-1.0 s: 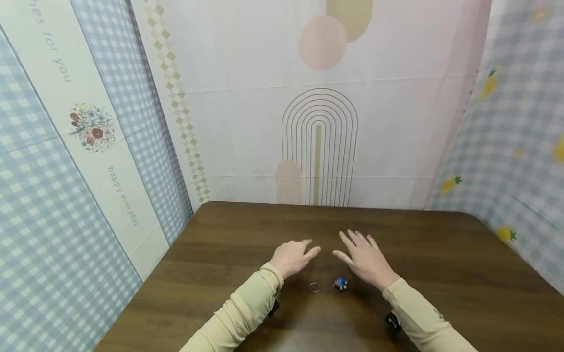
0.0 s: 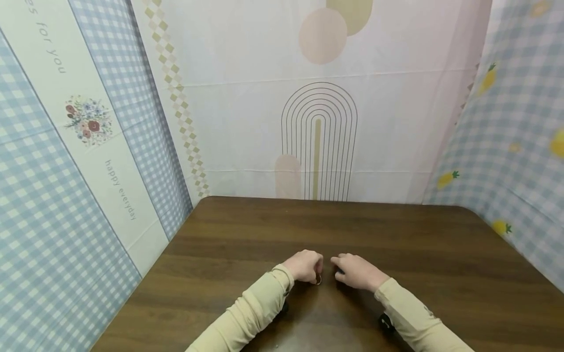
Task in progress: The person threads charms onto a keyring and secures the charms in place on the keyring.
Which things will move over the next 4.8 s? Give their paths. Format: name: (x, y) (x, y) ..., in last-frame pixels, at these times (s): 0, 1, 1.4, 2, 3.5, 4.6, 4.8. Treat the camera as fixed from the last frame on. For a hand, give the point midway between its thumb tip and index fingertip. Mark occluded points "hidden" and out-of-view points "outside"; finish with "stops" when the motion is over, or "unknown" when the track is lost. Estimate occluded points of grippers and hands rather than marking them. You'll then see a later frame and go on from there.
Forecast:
silver metal keyring: (318, 282) hidden hidden (320, 281) (335, 230) hidden hidden
small blue charm: hidden hidden hidden (338, 262) (344, 233) (333, 247) (331, 247)
left hand: (318, 278) (321, 289) (318, 291) (325, 277) (339, 224) (325, 235) (325, 236)
right hand: (337, 272) (340, 266) (339, 266) (338, 254) (343, 224) (333, 240) (331, 240)

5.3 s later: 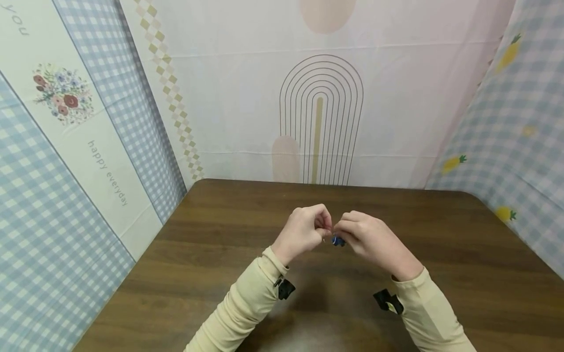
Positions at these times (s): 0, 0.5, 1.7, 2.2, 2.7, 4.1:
silver metal keyring: (328, 237) hidden (336, 224) (337, 223) (337, 222) (331, 230)
small blue charm: (338, 241) (339, 236) (344, 230) (343, 228) (342, 226) (338, 238)
left hand: (331, 228) (333, 224) (338, 216) (336, 216) (333, 214) (330, 221)
right hand: (339, 234) (345, 231) (347, 224) (347, 223) (347, 222) (341, 231)

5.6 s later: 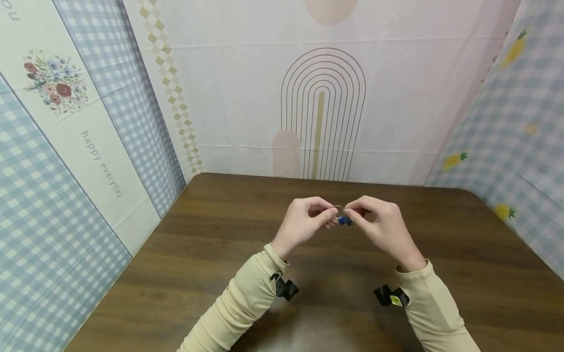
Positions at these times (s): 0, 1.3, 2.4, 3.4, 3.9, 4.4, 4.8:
silver metal keyring: (338, 212) (334, 221) (345, 208) (351, 196) (349, 195) (344, 205) (338, 212)
small blue charm: (345, 221) (335, 224) (347, 212) (354, 201) (354, 202) (349, 209) (342, 219)
left hand: (340, 213) (333, 220) (345, 205) (349, 191) (348, 192) (345, 200) (338, 208)
right hand: (349, 213) (343, 216) (352, 203) (357, 191) (357, 194) (352, 201) (346, 210)

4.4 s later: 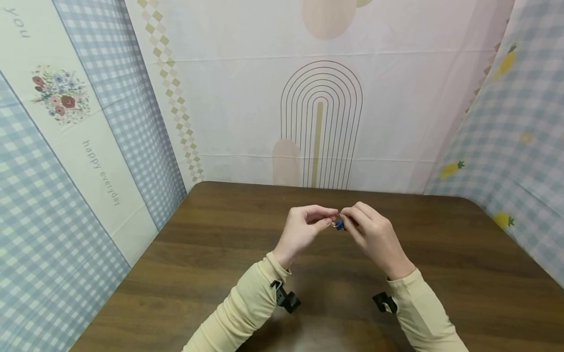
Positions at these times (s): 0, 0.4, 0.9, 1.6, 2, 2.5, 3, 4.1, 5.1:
silver metal keyring: (336, 220) (329, 227) (323, 237) (325, 231) (330, 226) (331, 227) (330, 223) (326, 229) (328, 224)
small blue charm: (339, 224) (331, 235) (324, 242) (327, 234) (334, 230) stops
left hand: (336, 215) (328, 222) (324, 232) (328, 225) stops
right hand: (342, 216) (336, 225) (329, 231) (332, 227) (337, 222) stops

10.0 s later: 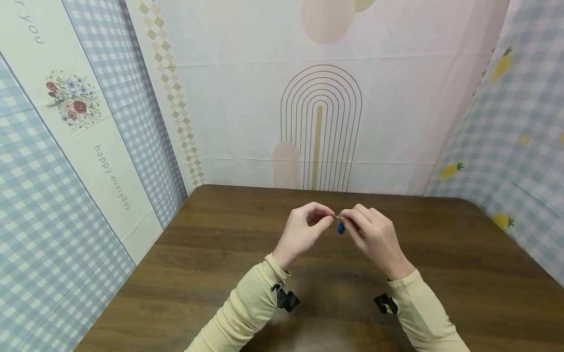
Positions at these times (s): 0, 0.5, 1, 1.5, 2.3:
silver metal keyring: (336, 219) (342, 212) (342, 213) (332, 223) (315, 263)
small blue charm: (341, 228) (346, 221) (347, 221) (343, 229) (333, 262)
left hand: (335, 217) (341, 210) (343, 213) (337, 219) (317, 259)
right hand: (342, 218) (347, 211) (348, 212) (339, 219) (333, 261)

